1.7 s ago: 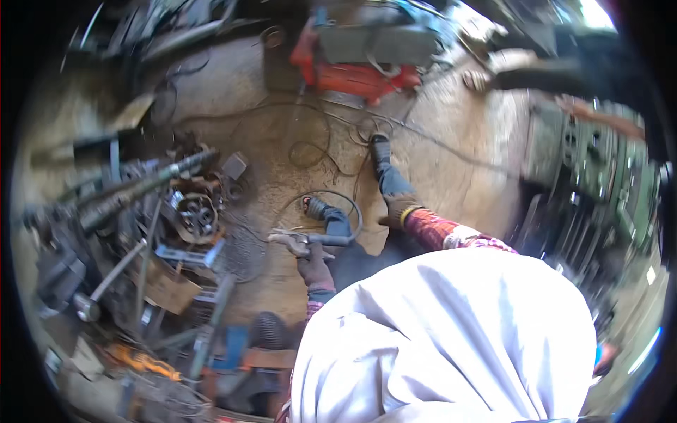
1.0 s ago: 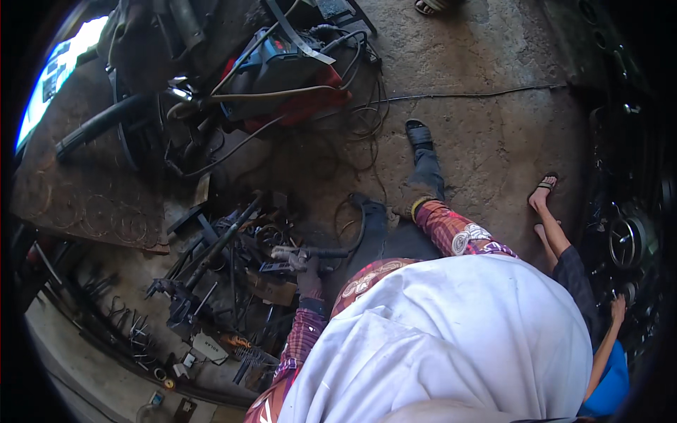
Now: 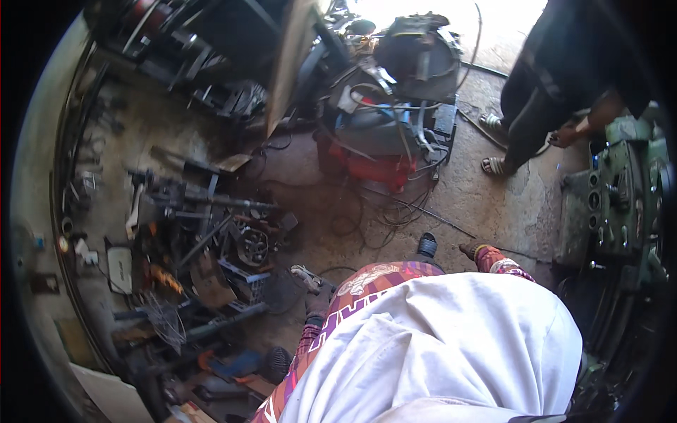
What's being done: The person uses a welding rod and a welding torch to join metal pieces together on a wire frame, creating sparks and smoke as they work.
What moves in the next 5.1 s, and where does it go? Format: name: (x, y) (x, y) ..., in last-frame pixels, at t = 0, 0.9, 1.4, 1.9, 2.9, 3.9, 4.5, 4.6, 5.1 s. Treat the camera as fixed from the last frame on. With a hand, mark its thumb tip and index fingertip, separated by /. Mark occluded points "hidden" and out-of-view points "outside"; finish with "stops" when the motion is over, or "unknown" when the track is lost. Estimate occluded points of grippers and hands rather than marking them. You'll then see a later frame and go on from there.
welding electrode holder: (311, 280) (254, 316) (235, 308) (232, 315) (227, 323) (239, 317) (245, 314) (246, 316) (247, 302)
short welding rod stub: hidden (244, 307) (225, 296) hidden hidden hidden hidden hidden (209, 350)
left hand: (328, 286)/(325, 287) (266, 318)/(264, 313) (245, 314)/(244, 311) (240, 326)/(238, 319) (238, 334)/(234, 327) (248, 328)/(244, 321) (246, 322)/(252, 319) (248, 328)/(253, 325) (224, 373)/(223, 362)
right hand: (455, 246)/(466, 244) (277, 327)/(278, 317) (261, 320)/(264, 314) (245, 337)/(249, 329) (241, 341)/(246, 335) (256, 341)/(259, 332) (262, 335)/(260, 323) (265, 332)/(261, 322) (258, 325)/(256, 313)

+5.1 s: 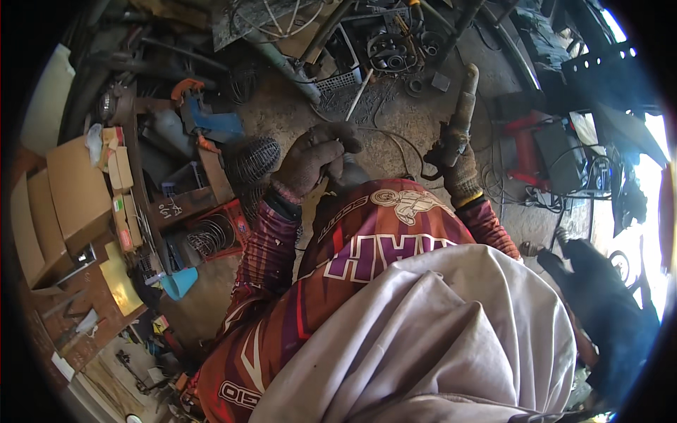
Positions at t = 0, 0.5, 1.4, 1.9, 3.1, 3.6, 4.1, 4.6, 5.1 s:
welding electrode holder: (461, 118) (441, 102) (456, 103) (408, 88) (391, 97) (397, 95) (435, 108) (464, 120) (463, 123)
short welding rod stub: (360, 94) (208, 35) outside hidden hidden hidden hidden hidden hidden
left hand: (335, 147)/(354, 130) (209, 57)/(210, 50) outside (230, 7)/(230, 2) (229, 2)/outside outside outside outside outside
right hand: (437, 145)/(441, 130) (411, 128)/(419, 116) (429, 111)/(434, 109) (401, 107)/(401, 100) (377, 113)/(387, 113) (381, 110)/(392, 111) (416, 120)/(423, 124) (439, 132)/(446, 133) (434, 132)/(441, 134)

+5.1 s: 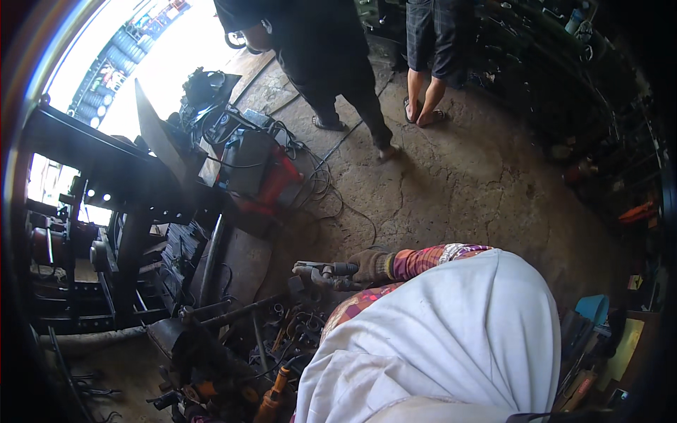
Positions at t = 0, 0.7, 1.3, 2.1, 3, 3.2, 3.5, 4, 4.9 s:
left hand: (187, 370)/(182, 376) (196, 398)/(192, 401) (194, 399)/(192, 398) (186, 394)/(187, 397) (192, 395)/(191, 399) (192, 395)/(191, 399) (191, 396)/(190, 400) (193, 401)/(192, 404) (199, 404)/(199, 408)
right hand: (353, 283)/(348, 275) (359, 286)/(356, 276) (355, 277)/(355, 268) (348, 275)/(348, 267) (349, 274)/(348, 266) (350, 273)/(352, 265) (349, 272)/(350, 264) (344, 274)/(348, 266) (343, 274)/(344, 265)

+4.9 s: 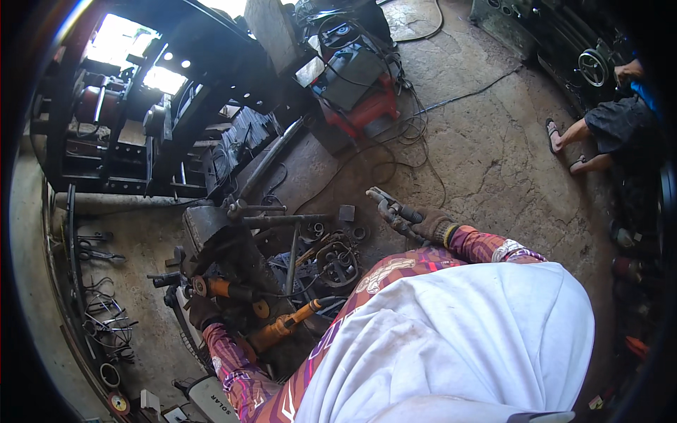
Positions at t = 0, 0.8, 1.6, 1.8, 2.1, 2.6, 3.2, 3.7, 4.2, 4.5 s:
welding electrode holder: (395, 207) (397, 211) (387, 193) (371, 196) (376, 246) (396, 312) (417, 272) (426, 242) (420, 275) (416, 277)
long welding rod: hidden hidden (244, 340) (313, 347) (353, 372) (405, 342) (422, 290) (389, 329) (383, 354) (382, 357)
left hand: (203, 294)/(200, 298) (203, 294)/(199, 296) (181, 371)/(176, 365) (245, 373)/(245, 365) (319, 386)/(310, 369) (426, 330)/(411, 322) (445, 289)/(438, 278) (401, 317)/(382, 310) (391, 336)/(375, 333) (390, 339)/(374, 335)
right hand: (411, 229)/(414, 221) (415, 234)/(416, 225) (404, 222)/(400, 218) (400, 224)/(394, 222) (405, 270)/(392, 261) (430, 311)/(413, 311) (458, 295)/(419, 278) (471, 278)/(438, 263) (468, 294)/(434, 284) (465, 296)/(433, 287)

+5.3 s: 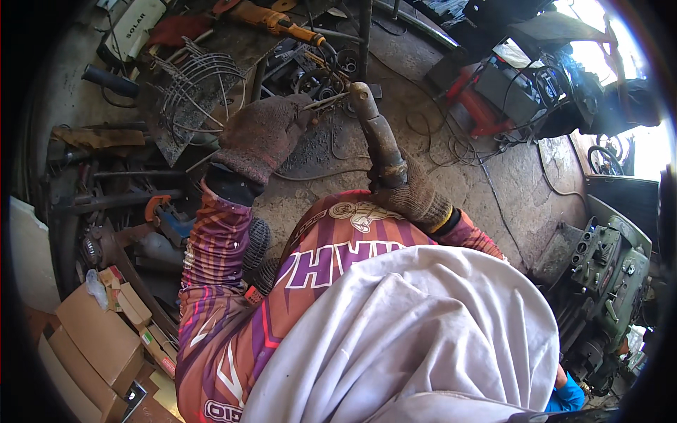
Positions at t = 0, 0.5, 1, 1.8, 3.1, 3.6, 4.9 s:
welding electrode holder: (378, 134) (377, 131) (373, 131) outside outside outside hidden
left hand: (308, 117)/(305, 101) (307, 110)/(300, 97) (303, 114)/(299, 102) (270, 195)/(266, 187) (280, 231)/(279, 230) (235, 205)/(232, 204) (191, 149)/(187, 139)
right hand: (369, 192)/(369, 154) (371, 187)/(368, 156) (373, 192)/(375, 137) (429, 2)/outside outside outside (319, 72)/(339, 52)

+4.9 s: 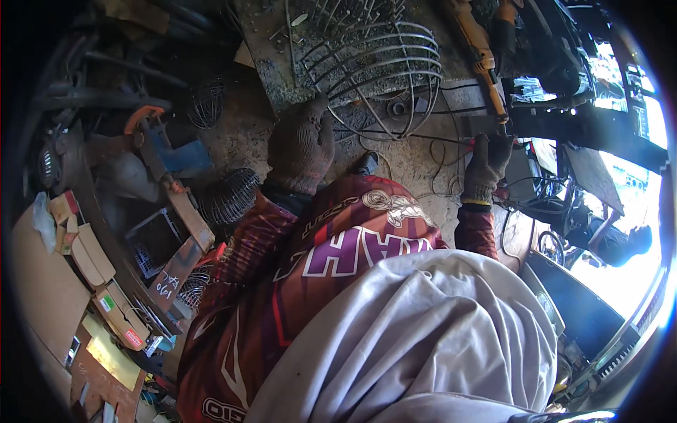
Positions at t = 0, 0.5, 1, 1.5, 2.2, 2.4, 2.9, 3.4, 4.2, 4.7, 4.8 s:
curved metal wire piece: (290, 38) (290, 38) (290, 38) (288, 29) (376, 89) (395, 94) (384, 88) (367, 86) (378, 95) (372, 90) (374, 89)
left hand: (323, 116)/(324, 98) (300, 111)/(303, 95) (305, 100)/(304, 89) (290, 73)/(271, 62) (359, 156)/(359, 148) (320, 111)/(313, 105) (334, 99)/(321, 100) (338, 106)/(326, 103) (331, 109)/(324, 104) (317, 109)/(318, 96) (319, 110)/(320, 96)
right hand: (480, 137)/(499, 132) (484, 124)/(495, 118) (473, 154)/(493, 143) (449, 161)/(470, 148) (397, 143)/(392, 129) (430, 148)/(430, 127) (434, 134)/(426, 110) (412, 140)/(404, 115) (411, 145)/(407, 117) stops

